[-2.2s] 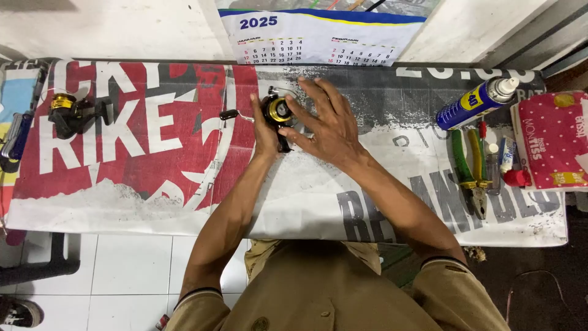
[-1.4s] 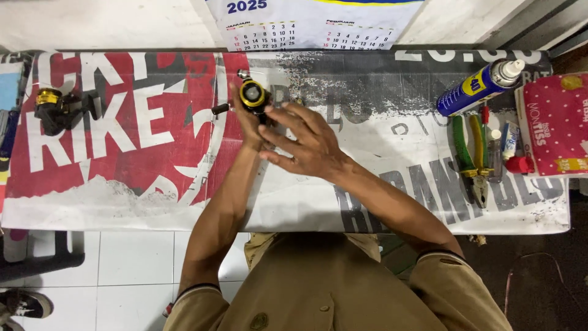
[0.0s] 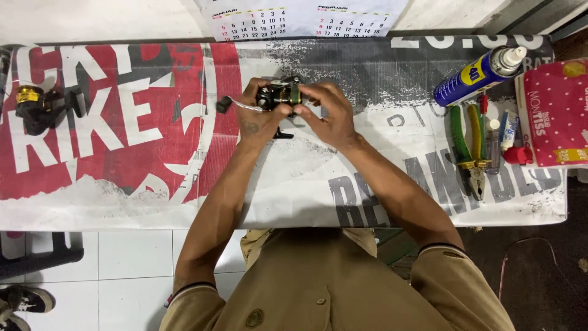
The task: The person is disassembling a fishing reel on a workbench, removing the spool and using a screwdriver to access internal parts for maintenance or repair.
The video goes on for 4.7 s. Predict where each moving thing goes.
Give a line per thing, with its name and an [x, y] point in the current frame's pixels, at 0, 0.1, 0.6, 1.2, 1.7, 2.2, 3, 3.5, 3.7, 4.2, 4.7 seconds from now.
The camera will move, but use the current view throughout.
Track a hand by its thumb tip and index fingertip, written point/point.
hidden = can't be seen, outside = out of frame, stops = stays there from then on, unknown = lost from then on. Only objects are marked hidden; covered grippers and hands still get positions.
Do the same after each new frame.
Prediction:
black and gold spinning reel: [278, 96] [282, 99] [285, 95] [288, 97] [287, 94] [295, 106] [287, 100] [283, 99] [283, 97] [282, 98] [290, 90]
left hand: [298, 106]/[279, 89] [305, 117]/[279, 87] [306, 111]/[287, 85] [311, 111]/[288, 83] [295, 98]/[286, 84] [279, 89]/[284, 89] [269, 85]/[284, 84] [258, 84]/[280, 99] [259, 79]/[277, 94] [264, 78]/[274, 84] [272, 79]/[295, 94]
right hand: [299, 105]/[303, 85] [304, 100]/[308, 84] [307, 101]/[306, 82] [307, 102]/[309, 88] [298, 107]/[305, 86] [285, 116]/[303, 82] [286, 110]/[284, 97] [289, 110]/[297, 100] [292, 111]/[291, 107] [290, 113]/[296, 96] [304, 94]/[309, 74]

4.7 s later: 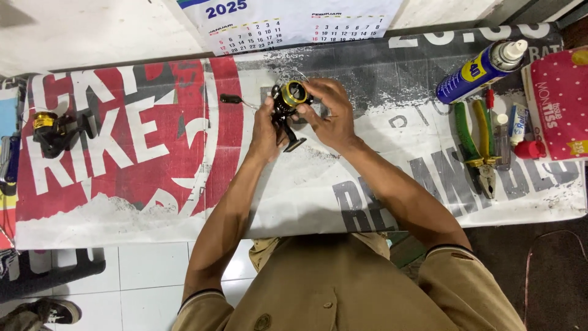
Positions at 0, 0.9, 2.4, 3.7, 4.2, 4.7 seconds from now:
black and gold spinning reel: [288, 101] [296, 100] [283, 107] [246, 100] [257, 110] [265, 115]
small black drag knob: hidden hidden hidden [290, 106] [295, 102] [272, 115]
left hand: [268, 92]/[293, 104] [288, 108]/[295, 93] [261, 93]/[284, 107] [221, 98]/[261, 89] [230, 99]/[258, 109] [247, 106]/[263, 116]
right hand: [301, 103]/[305, 84] [303, 103]/[311, 82] [288, 124]/[295, 97] [294, 116]/[288, 98] [300, 106]/[291, 93] [284, 114]/[272, 105]

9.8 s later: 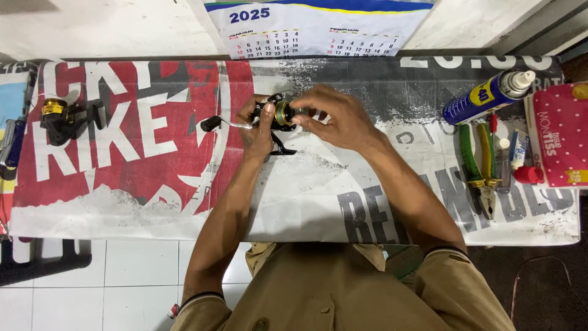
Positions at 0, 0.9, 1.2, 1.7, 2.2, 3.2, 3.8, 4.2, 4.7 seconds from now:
small black drag knob: [290, 112] [291, 115] [290, 116] [289, 114] [291, 110] [302, 112] [296, 109] stops
left hand: [271, 106]/[276, 107] [271, 104]/[277, 106] [272, 104]/[276, 104] [271, 103]/[277, 107] [269, 103]/[273, 101] [262, 108]/[273, 112] [271, 115]/[279, 98] [254, 104]/[271, 98] [246, 104]/[271, 94]
right hand: [297, 116]/[293, 107] [301, 116]/[300, 114] [294, 115]/[296, 129] [302, 115]/[293, 114] [295, 117]/[296, 101] [292, 122]/[293, 100] [297, 110]/[299, 115] [290, 144]/[290, 128] [301, 136]/[295, 120]

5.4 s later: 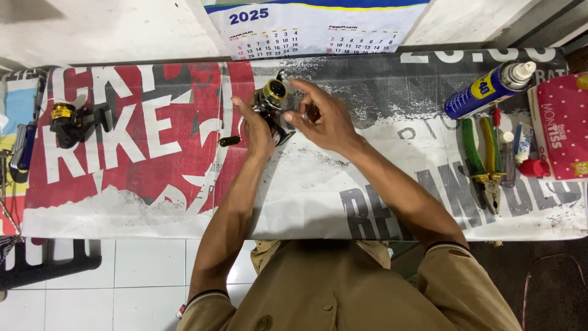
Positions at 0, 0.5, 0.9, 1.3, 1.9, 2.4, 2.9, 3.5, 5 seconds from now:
black and gold spinning reel: [272, 101] [282, 91] [335, 89] [325, 118] [328, 125] [327, 133] [335, 123] [322, 138] [323, 136]
small black drag knob: [277, 87] [288, 75] [339, 70] [327, 105] [329, 110] [329, 114] [339, 104] [325, 123] [327, 119]
left hand: [231, 99]/[257, 94] [287, 129]/[266, 99] [309, 134]/[299, 122] [282, 100]/[277, 118] [268, 119]/[266, 144] [294, 127]/[284, 144] [335, 190]/[312, 192] [328, 165]/[299, 166] [301, 154]/[273, 167]
right hand: [290, 115]/[294, 84] [286, 129]/[275, 120] [348, 122]/[335, 122] [337, 164]/[325, 165] [352, 168]/[337, 167] [374, 151]/[356, 156] [387, 137]/[373, 143] [375, 149]/[362, 163] [378, 144]/[365, 157]

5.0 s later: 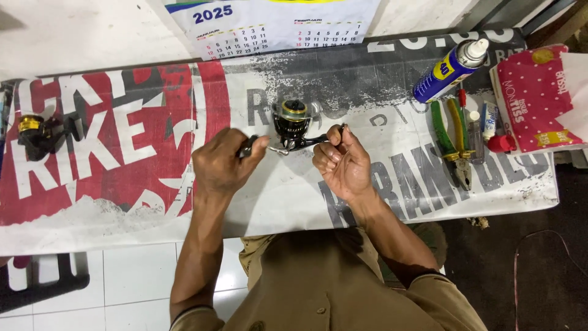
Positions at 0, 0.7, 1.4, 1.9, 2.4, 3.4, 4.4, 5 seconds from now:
black and gold spinning reel: [291, 122] [288, 125] [292, 121] [295, 114] [287, 130] [314, 121] [309, 134] [324, 123]
small black drag knob: [294, 105] [288, 111] [294, 107] [294, 106] [286, 123] [315, 114] [312, 127] [329, 114]
left hand: [269, 141]/[244, 157] [267, 144]/[245, 157] [251, 126]/[242, 145] [256, 141]/[263, 165] [231, 123]/[244, 148] [261, 144]/[257, 174] [261, 131]/[262, 154] [277, 154]/[267, 179]
right hand: [347, 127]/[335, 141] [341, 131]/[329, 146] [338, 144]/[325, 156] [304, 168]/[296, 167] [297, 179]/[289, 175] [309, 175]/[300, 177] [307, 190]/[312, 196] [318, 176]/[318, 185]

